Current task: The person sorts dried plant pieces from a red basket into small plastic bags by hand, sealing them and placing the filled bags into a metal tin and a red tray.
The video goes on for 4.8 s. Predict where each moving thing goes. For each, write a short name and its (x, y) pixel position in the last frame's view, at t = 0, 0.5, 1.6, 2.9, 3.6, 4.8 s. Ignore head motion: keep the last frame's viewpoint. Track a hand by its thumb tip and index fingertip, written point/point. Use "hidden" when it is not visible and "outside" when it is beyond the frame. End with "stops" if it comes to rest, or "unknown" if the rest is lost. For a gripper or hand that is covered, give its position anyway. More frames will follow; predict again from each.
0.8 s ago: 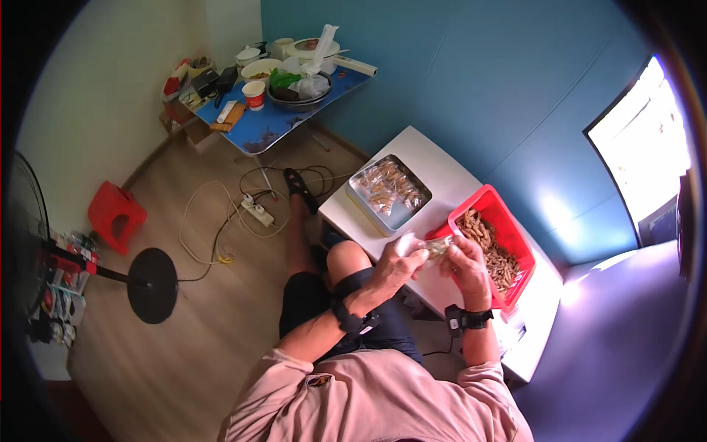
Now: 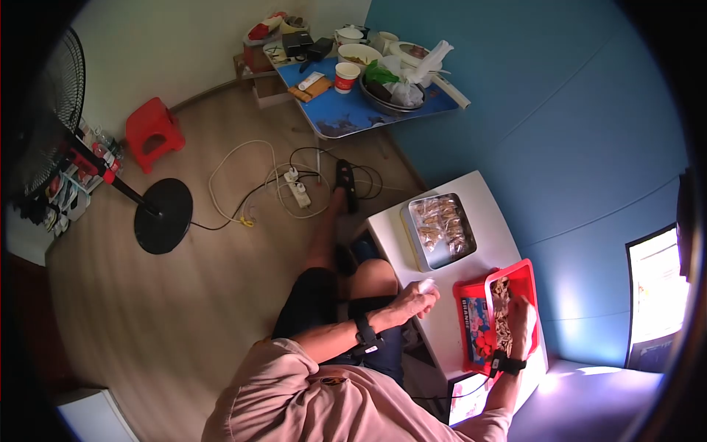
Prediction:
stack of empty small plastic bags: (425, 286) (397, 301) (365, 330) (372, 282) (369, 260) (411, 300)
small plastic bag of dried plant pieces: hidden hidden (376, 308) (439, 229) (450, 232) hidden
left hand: (437, 299)/(438, 300) (417, 287)/(420, 299) (379, 328)/(385, 331) (379, 293)/(381, 300) (383, 268)/(388, 273) (426, 317)/(428, 318)
right hand: (516, 303)/(516, 304) (526, 291)/(524, 294) (379, 308)/(382, 302) (436, 236)/(444, 224) (452, 241)/(456, 230) (433, 316)/(423, 303)

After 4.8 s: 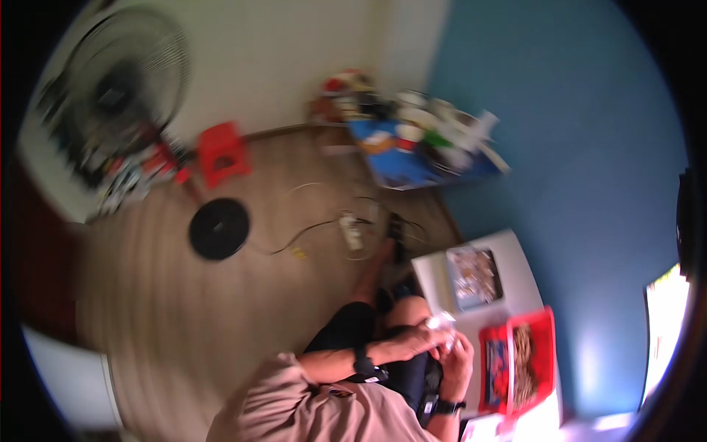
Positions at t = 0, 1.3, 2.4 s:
stack of empty small plastic bags: (440, 323) (432, 321) (423, 328)
left hand: (451, 337)/(452, 341) (445, 332)/(444, 335) (430, 339)/(428, 343)
right hand: (457, 342)/(449, 332) (452, 339)/(450, 336) (437, 346)/(433, 347)

